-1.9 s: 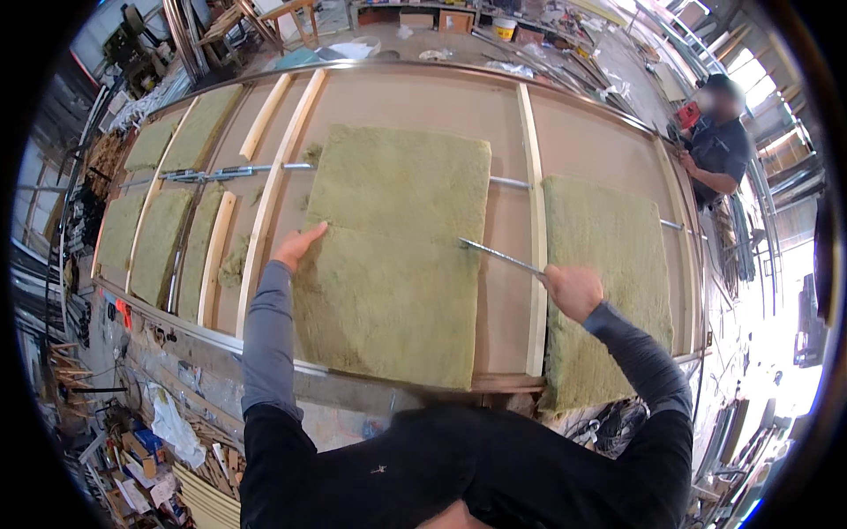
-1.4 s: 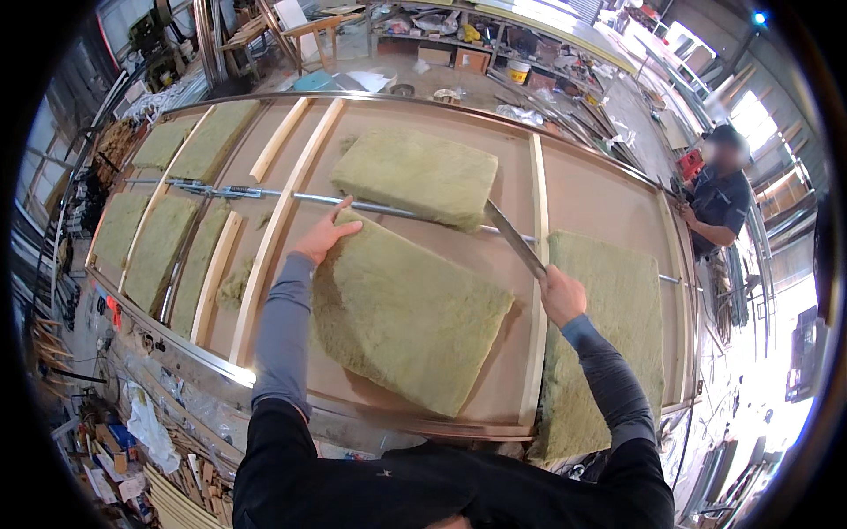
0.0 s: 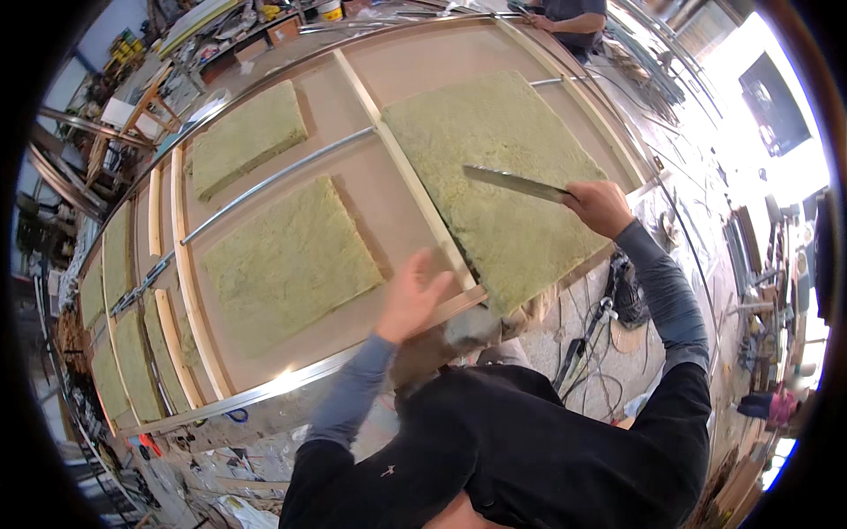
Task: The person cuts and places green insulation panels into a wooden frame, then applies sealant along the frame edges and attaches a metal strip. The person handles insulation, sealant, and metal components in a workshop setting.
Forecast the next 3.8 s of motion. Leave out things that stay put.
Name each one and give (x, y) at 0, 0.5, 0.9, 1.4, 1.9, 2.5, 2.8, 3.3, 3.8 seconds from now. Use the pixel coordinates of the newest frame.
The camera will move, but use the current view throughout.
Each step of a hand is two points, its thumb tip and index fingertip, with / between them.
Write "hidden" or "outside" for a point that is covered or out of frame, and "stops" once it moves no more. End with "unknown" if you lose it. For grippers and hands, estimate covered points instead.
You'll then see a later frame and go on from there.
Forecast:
wide-bladed knife: (521, 185) (467, 160) (447, 174) (482, 156) (585, 133) (559, 119) (551, 108) (505, 76) (414, 87)
larger green insulation piece: (529, 231) (531, 208) (528, 213) (525, 214) (530, 203) (515, 164) (513, 176) (514, 178) (509, 184)
smaller green insulation piece: (466, 130) (465, 108) (462, 108) (456, 119) (476, 114) (471, 84) (469, 86) (442, 67) (451, 56)
left hand: (447, 280)/(425, 254) (476, 241)/(441, 232) (454, 218)/(442, 234) (449, 226)/(432, 240) (455, 203)/(431, 214) (442, 156)/(423, 157) (442, 182)/(421, 185) (443, 188)/(424, 194) (442, 190)/(424, 195)
right hand: (558, 198)/(572, 197) (495, 151)/(501, 144) (476, 162)/(474, 158) (512, 144)/(513, 139) (612, 132)/(617, 130) (588, 122)/(596, 124) (580, 105)/(589, 100) (531, 75)/(540, 75) (439, 100)/(445, 106)

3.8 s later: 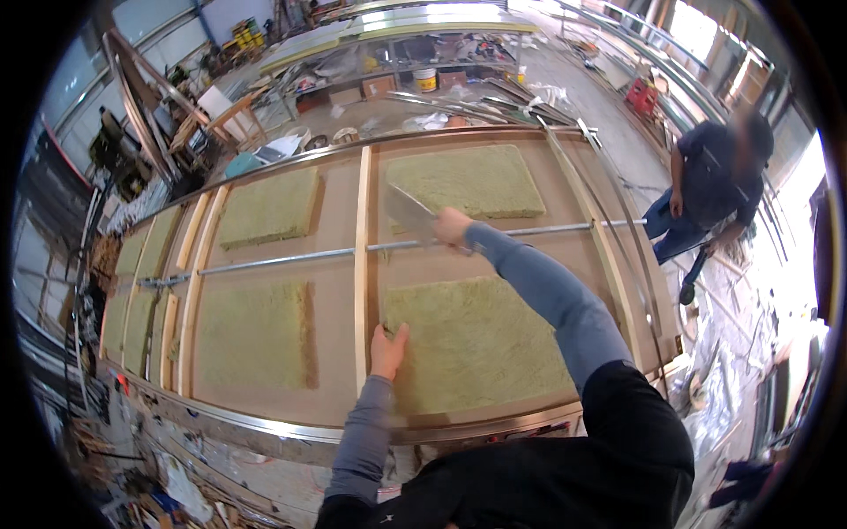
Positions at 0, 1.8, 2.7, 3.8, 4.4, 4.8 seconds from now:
wide-bladed knife: (416, 213) (549, 465) outside (314, 442) hidden hidden
larger green insulation piece: (474, 344) (492, 335) stops
left hand: (407, 327)/(394, 323) (316, 409)/(281, 394) outside outside outside (283, 528)/(284, 523)
right hand: (437, 233)/(444, 239) (560, 493)/(559, 508) outside (324, 440)/(319, 428) (320, 430)/(322, 418) (305, 468)/(310, 459)

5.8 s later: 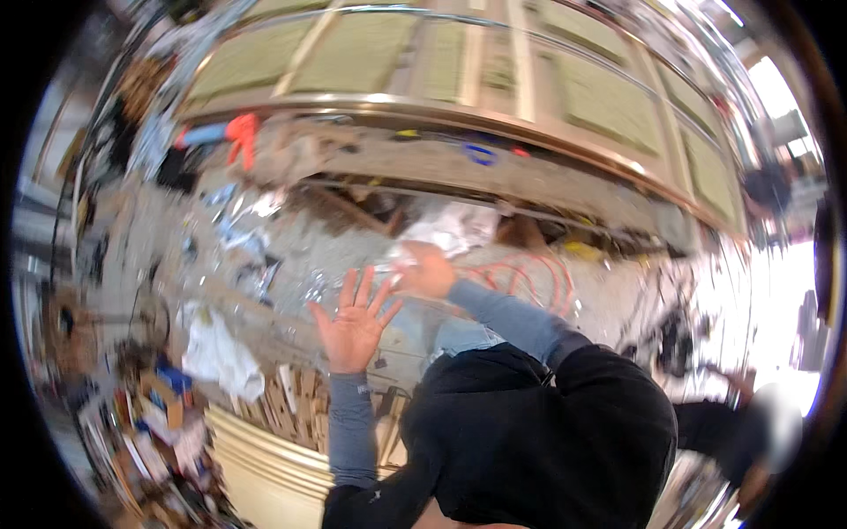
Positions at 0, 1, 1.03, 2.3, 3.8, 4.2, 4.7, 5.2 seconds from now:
orange and blue caulking gun: (214, 135) (214, 126) (212, 125) (155, 79) outside (250, 7) outside outside
left hand: (342, 297)/(353, 276) (177, 259)/(179, 260) (172, 246)/(176, 248) (184, 53)/(189, 62) outside outside outside outside
right hand: (393, 275)/(395, 246) (282, 132)/(282, 136) (281, 132)/(281, 137) (123, 133)/(140, 130) (189, 18)/(206, 19) (191, 25)/(205, 29) (193, 18)/(208, 21) (198, 11)/(213, 18)

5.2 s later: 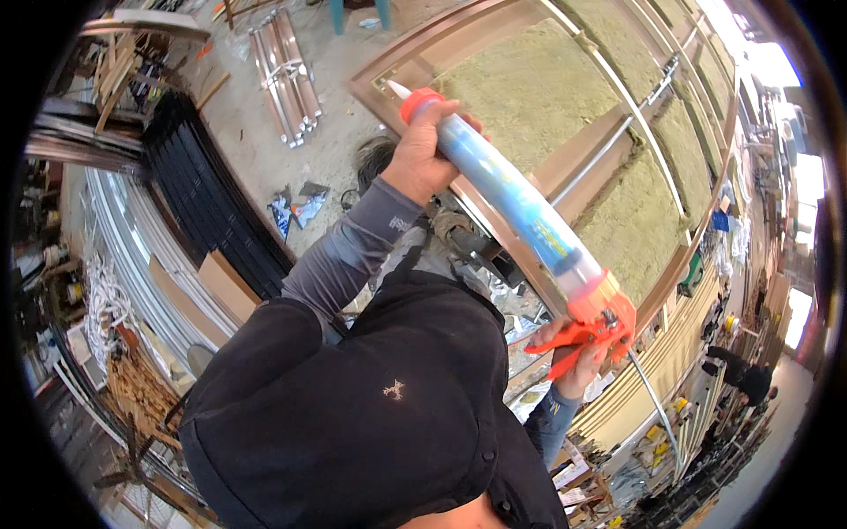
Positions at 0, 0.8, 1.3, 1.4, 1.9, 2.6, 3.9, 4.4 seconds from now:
orange and blue caulking gun: (516, 208) (528, 132) (507, 147) (500, 153) (511, 232) (593, 387) (628, 431) (609, 454)
left hand: (455, 99)/(460, 108) (462, 47)/(475, 58) (434, 68)/(442, 76) (423, 74)/(434, 83) (439, 128)/(451, 140) (580, 314)/(579, 325) (639, 377)/(628, 383) (619, 396)/(610, 406)
right hand: (600, 353)/(580, 310) (601, 245)/(571, 225) (606, 269)/(571, 252) (602, 276)/(571, 255) (596, 363)/(573, 331) (620, 471)/(618, 448) (614, 506)/(612, 489) outside/(598, 506)

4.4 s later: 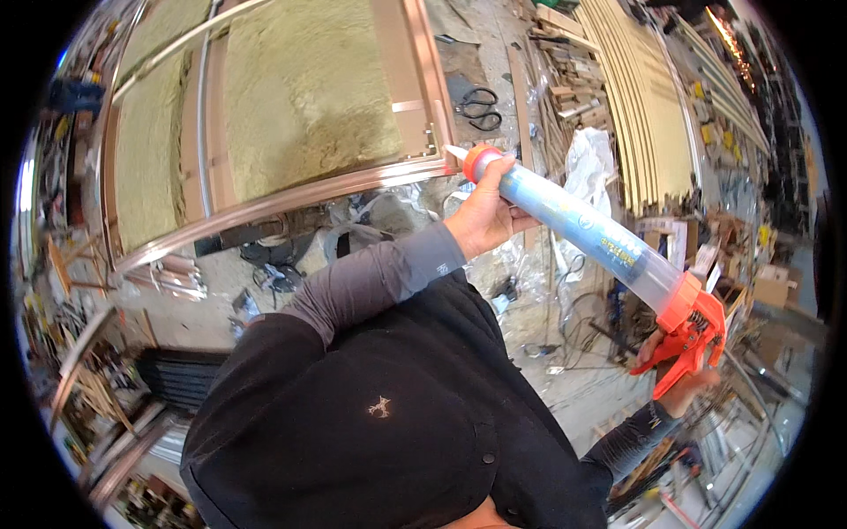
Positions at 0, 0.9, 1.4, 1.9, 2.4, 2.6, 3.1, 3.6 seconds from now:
orange and blue caulking gun: (592, 235) (498, 235) (473, 216) (455, 187) (441, 165) (239, 369) hidden hidden
long tan board strip: (274, 411) (274, 411) (274, 411) (274, 411) (274, 411) (274, 411) (274, 411) (302, 415)
left hand: (510, 156)/(533, 176) (545, 229)/(548, 205) (488, 183)/(486, 187) (512, 231)/(515, 207) (321, 380)/(311, 359) (265, 486)/(251, 468) (249, 448)/(245, 439) (332, 391)/(338, 412)
right hand: (713, 367)/(672, 318) (501, 255)/(506, 256) (468, 227)/(471, 225) (452, 194)/(456, 193) (485, 201)/(496, 191) (480, 234)/(495, 223) (354, 253)/(362, 240) (278, 307)/(287, 295)

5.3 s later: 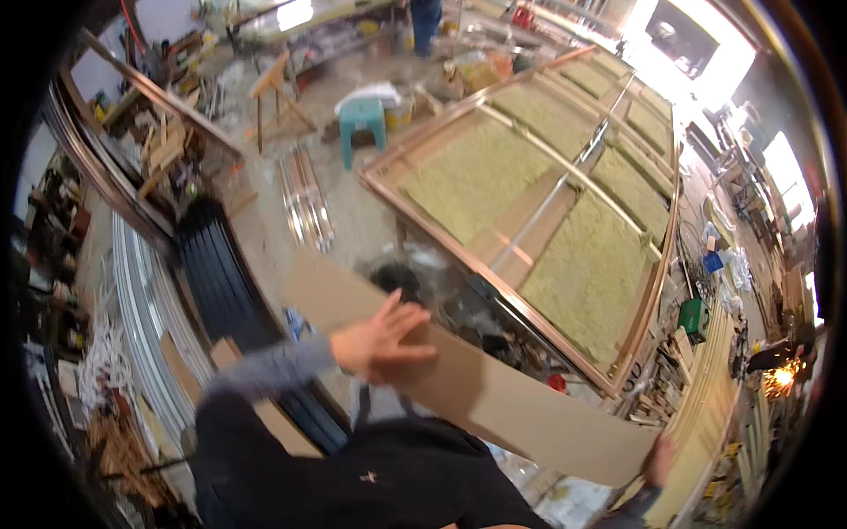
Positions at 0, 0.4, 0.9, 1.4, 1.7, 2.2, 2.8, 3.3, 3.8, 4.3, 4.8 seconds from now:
long tan board strip: (470, 386) (509, 297) (496, 257) (496, 257) (513, 266) (537, 294) (524, 288) (520, 291) (538, 299) (537, 296) (507, 279)
left hand: (382, 382)/(434, 351) (463, 290)/(529, 281) (451, 251)/(507, 229) (449, 251)/(502, 225) (512, 230)/(504, 218) (495, 209)/(476, 207) (498, 217)/(475, 213) (498, 196)/(499, 186) (483, 290)/(529, 250) (480, 287)/(531, 260) (472, 291)/(513, 250)
right hand: (653, 441)/(655, 437) (650, 444)/(637, 443) (689, 375)/(675, 384) (687, 364)/(675, 374) (684, 371)/(671, 379) (639, 344)/(640, 359) (625, 347)/(626, 360) (621, 346)/(629, 352) (601, 410)/(621, 409) (592, 406)/(615, 402) (554, 257)/(581, 247)

